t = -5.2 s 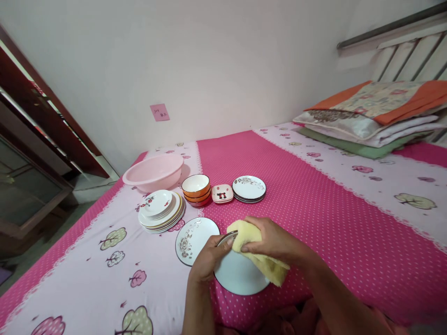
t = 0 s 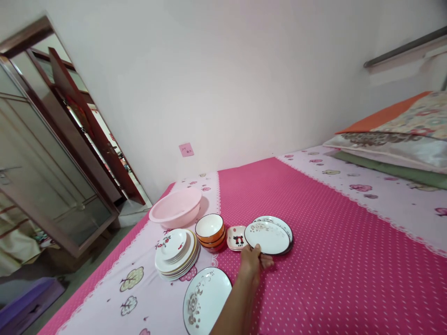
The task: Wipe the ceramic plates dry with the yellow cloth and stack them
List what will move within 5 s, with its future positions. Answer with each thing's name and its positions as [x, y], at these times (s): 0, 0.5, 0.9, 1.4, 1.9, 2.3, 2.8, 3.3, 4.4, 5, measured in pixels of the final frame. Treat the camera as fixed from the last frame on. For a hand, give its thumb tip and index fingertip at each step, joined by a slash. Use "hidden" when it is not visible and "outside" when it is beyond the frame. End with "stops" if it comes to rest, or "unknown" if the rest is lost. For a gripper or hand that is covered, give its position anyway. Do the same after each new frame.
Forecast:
yellow cloth: hidden hidden hidden [256, 317] [257, 317] [258, 315] [272, 301] [275, 294] hidden hidden
dark-rimmed white floral plate: [207, 301] [207, 301] [207, 301] [209, 304] [200, 300] [226, 267] [228, 288] [228, 287] hidden hidden
left hand: [257, 244]/[262, 244] [264, 241]/[269, 247] [204, 269]/[201, 273] [192, 300]/[189, 305] [182, 279]/[182, 285] [210, 259]/[214, 249] [209, 274]/[224, 269] [208, 277]/[219, 269] unknown

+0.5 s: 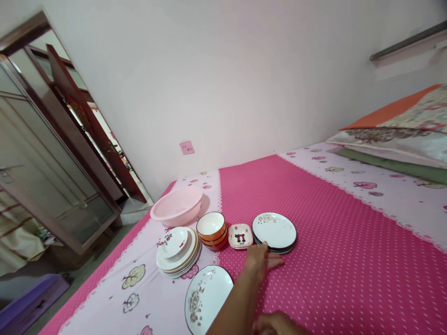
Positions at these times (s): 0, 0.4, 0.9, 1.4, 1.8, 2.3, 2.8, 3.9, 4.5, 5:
yellow cloth: hidden hidden [258, 315] [259, 316] [260, 313] [274, 299] [277, 292] hidden hidden [274, 271]
dark-rimmed white floral plate: [209, 299] [209, 299] [210, 302] [202, 298] [228, 266] [229, 286] [229, 285] hidden hidden [260, 298]
left hand: [265, 239]/[271, 245] [206, 267]/[202, 271] [193, 298]/[190, 303] [183, 277]/[183, 283] [211, 257]/[215, 248] [210, 273]/[226, 268] [209, 275]/[221, 267] unknown

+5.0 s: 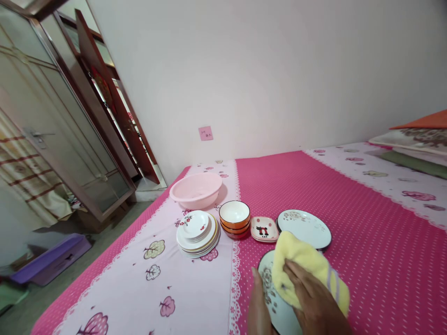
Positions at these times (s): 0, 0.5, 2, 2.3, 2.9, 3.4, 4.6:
yellow cloth: [306, 268] [280, 297] [307, 316] [298, 304] [319, 318] hidden [323, 320]
dark-rimmed white floral plate: [288, 291] [279, 288] outside [266, 281] [287, 314] [272, 281] [292, 318]
left hand: [257, 264]/[284, 260] [245, 261]/[269, 260] [295, 304]/[294, 297] [249, 265]/[249, 260] [268, 273]/[268, 267] [252, 267]/[248, 261] [265, 268]/[269, 270]
right hand: [303, 298]/[285, 270] [295, 302]/[287, 283] [293, 321]/[294, 282] [303, 286]/[289, 272] [306, 296]/[301, 295] unknown

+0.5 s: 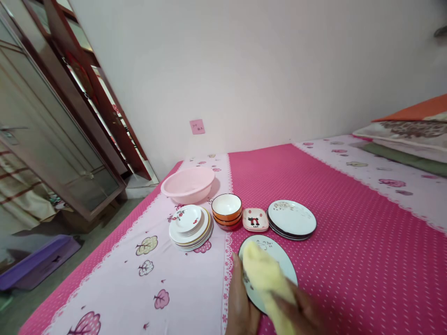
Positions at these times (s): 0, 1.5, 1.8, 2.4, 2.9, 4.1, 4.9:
yellow cloth: [269, 282] [293, 297] [285, 287] [303, 298] hidden [307, 299] [308, 296]
dark-rimmed white floral plate: [268, 274] [295, 326] [256, 269] [274, 297] [262, 268] [279, 300] [281, 295]
left hand: [237, 252]/[259, 249] [282, 287]/[281, 281] [239, 255]/[240, 250] [257, 261]/[258, 256] [243, 257]/[239, 252] [255, 256]/[259, 259] [253, 256]/[254, 276]
right hand: [282, 285]/[275, 269] [280, 303]/[281, 268] [289, 271]/[277, 259] [292, 280]/[287, 279] unknown

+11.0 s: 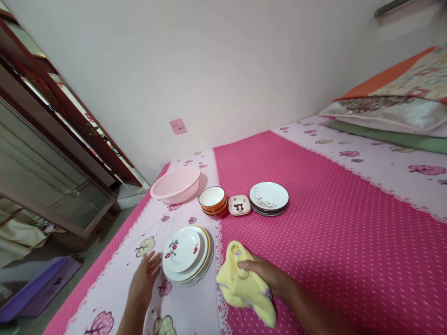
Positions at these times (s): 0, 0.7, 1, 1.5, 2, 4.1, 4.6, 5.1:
yellow cloth: [244, 282] [236, 276] [255, 267] [265, 263] [286, 262] [316, 302] [298, 254] [294, 253]
stack of white gold-rimmed plates: [188, 257] [197, 259] [213, 266] [221, 268] [221, 268] [221, 268] [221, 268] [220, 264]
small white plate with red flowers: [183, 249] [196, 252] [213, 257] [224, 259] [224, 259] [224, 259] [224, 259] [222, 255]
left hand: [149, 257]/[156, 254] [176, 250]/[181, 259] [191, 263]/[196, 265] unknown
right hand: [239, 265]/[232, 265] [233, 259]/[228, 259] [248, 250]/[246, 250] [259, 246]/[254, 246] [296, 253]/[291, 249] [335, 286]/[323, 281] [264, 247]/[259, 230] [245, 261]/[240, 261]

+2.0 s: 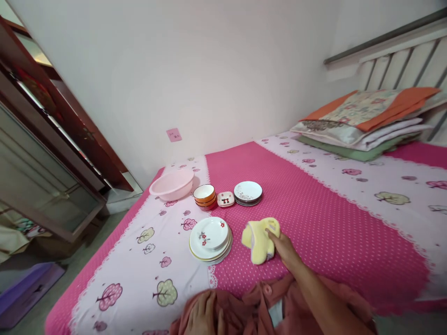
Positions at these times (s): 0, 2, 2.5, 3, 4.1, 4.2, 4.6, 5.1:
yellow cloth: [260, 238] [275, 256] [265, 228] [263, 227] stops
stack of white gold-rimmed plates: [211, 242] [211, 242] [211, 242] [210, 243] [209, 235] [209, 235] [206, 234] [206, 234]
small white plate with red flowers: [212, 233] [212, 233] [212, 233] [212, 233] [210, 225] [209, 225] [202, 209] [222, 210]
left hand: [216, 312]/[216, 294] [227, 317]/[227, 296] [192, 275]/[192, 270] unknown
right hand: [265, 228]/[263, 228] [281, 237]/[277, 238] [243, 224]/[240, 212] [229, 238]/[226, 239] unknown

